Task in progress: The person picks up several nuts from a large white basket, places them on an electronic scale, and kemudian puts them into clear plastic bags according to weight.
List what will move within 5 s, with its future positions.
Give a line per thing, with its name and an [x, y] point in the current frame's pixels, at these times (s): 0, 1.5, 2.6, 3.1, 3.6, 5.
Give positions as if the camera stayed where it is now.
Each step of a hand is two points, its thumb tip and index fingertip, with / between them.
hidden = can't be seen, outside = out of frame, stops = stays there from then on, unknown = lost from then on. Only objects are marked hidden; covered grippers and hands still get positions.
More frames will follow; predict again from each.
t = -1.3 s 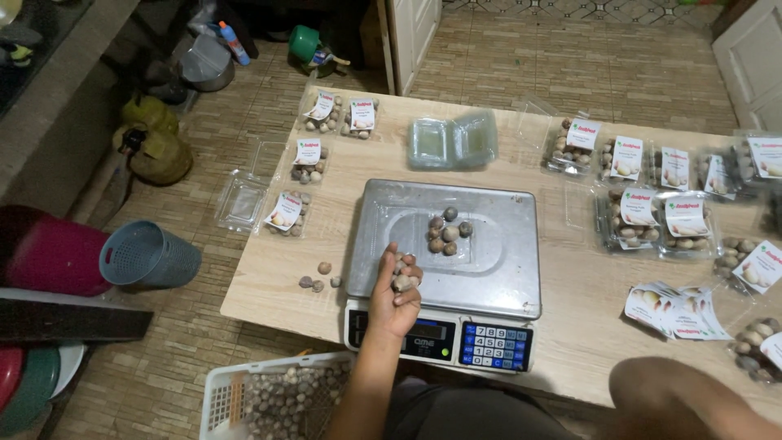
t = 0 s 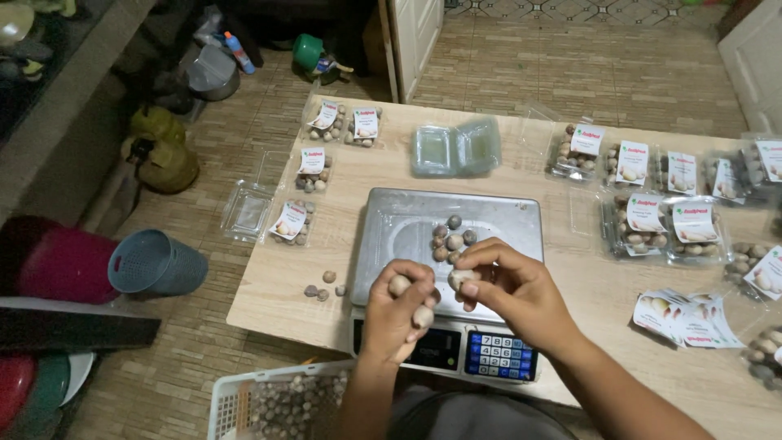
handful of round nuts: [412, 299] [427, 284] [390, 268] hidden hidden hidden
pale round nut: [462, 280] [452, 265] [453, 246] stops
left hand: [429, 275]/[422, 272] [450, 267]/[451, 252] [403, 253]/[398, 238] [551, 315]/[561, 313] [535, 318]/[541, 311] [401, 195]/[409, 189]
right hand: [465, 286]/[459, 265] [466, 258]/[460, 257] [490, 194]/[493, 194] [502, 296]/[490, 307] [508, 304]/[505, 310] [472, 233]/[460, 226]

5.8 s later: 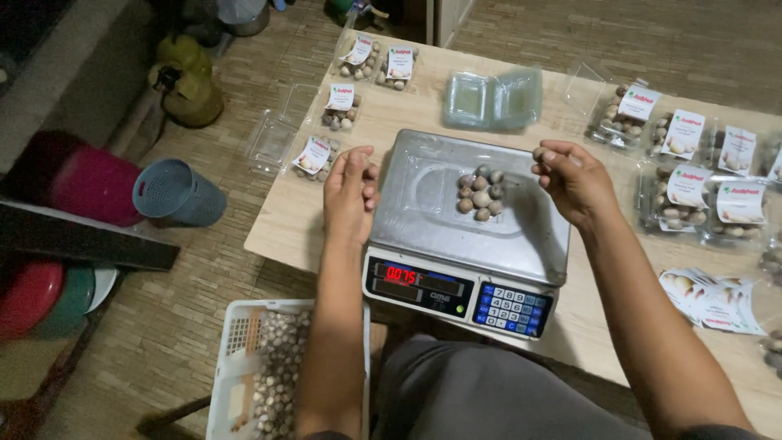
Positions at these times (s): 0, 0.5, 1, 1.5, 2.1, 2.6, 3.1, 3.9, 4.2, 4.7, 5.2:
handful of round nuts: [368, 189] [363, 210] [357, 195] [357, 196] [423, 206] [474, 214] stops
left hand: [354, 154]/[367, 152] [356, 176]/[366, 168] [351, 183]/[355, 169] [368, 194]/[357, 177] [445, 203]/[439, 194] [472, 220]/[474, 212] [405, 199]/[405, 183] [322, 208]/[310, 196] [367, 210]/[354, 188] [472, 182]/[474, 167] [475, 171]/[470, 145]
right hand: [545, 155]/[546, 144] [482, 165]/[474, 156] [526, 159]/[524, 137] [539, 182]/[537, 162] [495, 193]/[487, 174] [496, 187]/[491, 176] [552, 156]/[551, 149] [559, 181]/[558, 168] [543, 188]/[540, 175] [554, 199]/[547, 190] [587, 203]/[579, 194]

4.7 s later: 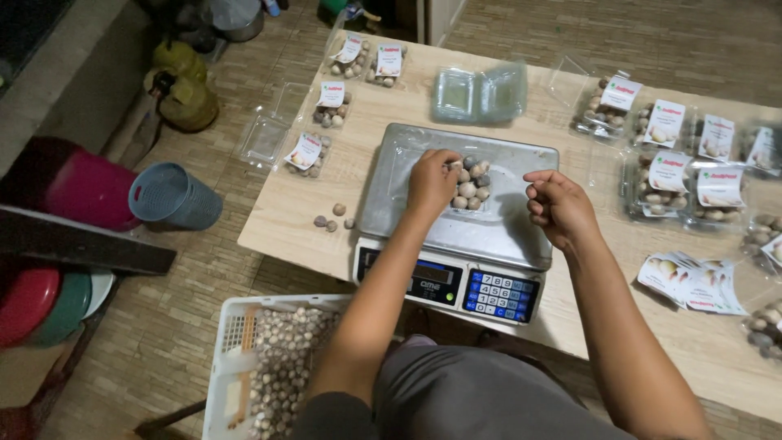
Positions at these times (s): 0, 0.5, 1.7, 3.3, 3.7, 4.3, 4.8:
left hand: [457, 172]/[459, 158] [459, 161]/[454, 136] [277, 170]/[268, 158] [386, 222]/[378, 203] [456, 192]/[451, 185] [450, 208]/[437, 174] [293, 300]/[283, 297]
right hand: [535, 185]/[528, 177] [567, 188]/[559, 180] [530, 184]/[524, 175] [696, 238]/[683, 263] [653, 183]/[630, 209] [651, 184]/[634, 209] [616, 174]/[608, 208]

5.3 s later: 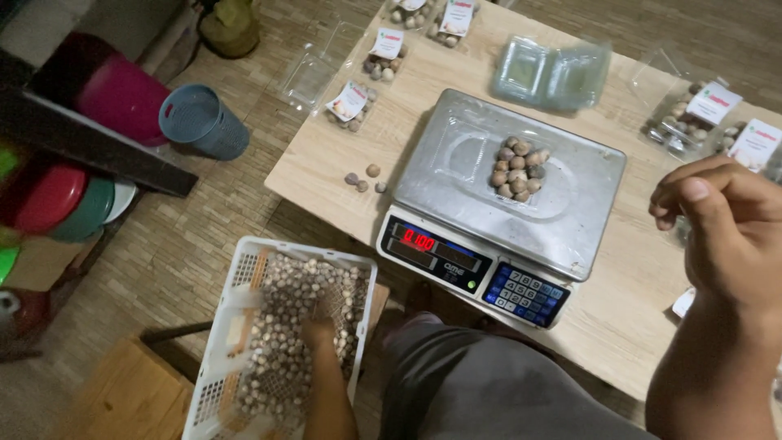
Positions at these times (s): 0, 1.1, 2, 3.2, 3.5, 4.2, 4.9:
clear plastic clamshell container: [517, 170] [517, 170] [517, 170] [517, 170] [517, 170] [512, 156] [523, 152]
white printed paper label: hidden [724, 297] [651, 252] [586, 153] [537, 153] [517, 151] [525, 143]
left hand: [324, 316]/[315, 315] [655, 305]/[652, 304] [617, 196]/[618, 210] [508, 176]/[511, 175] [495, 129]/[496, 123] [492, 152]/[487, 132] [523, 156]/[527, 131]
right hand: [690, 178]/[672, 212] outside [627, 243]/[626, 232] [591, 149]/[589, 156] [537, 153]/[541, 152] [506, 162]/[516, 148] [517, 161]/[520, 142]

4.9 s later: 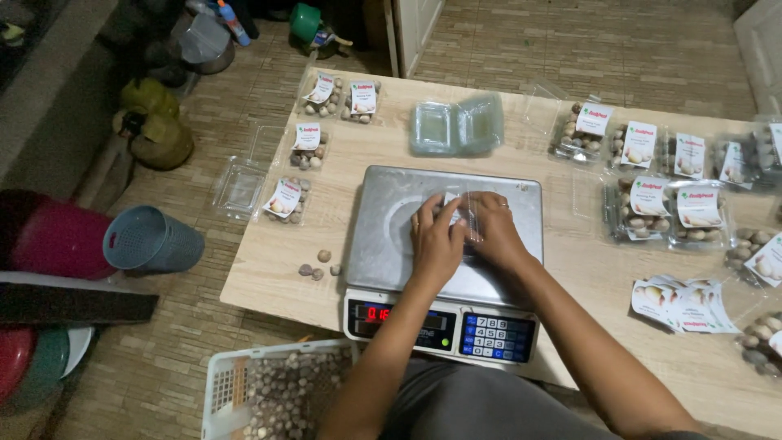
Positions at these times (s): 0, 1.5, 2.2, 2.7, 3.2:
clear plastic clamshell container: [459, 220] [335, 180] [375, 145] stops
white printed paper label: [458, 214] [339, 177] [380, 144] [371, 143] [371, 143]
left hand: [461, 222]/[457, 199] [350, 180]/[334, 177] [382, 150]/[365, 141] [326, 94]/[334, 110] [435, 132]/[418, 127]
right hand: [459, 223]/[456, 205] [431, 220]/[431, 216] [528, 242]/[523, 238] [527, 243]/[520, 240] [540, 259]/[532, 256]

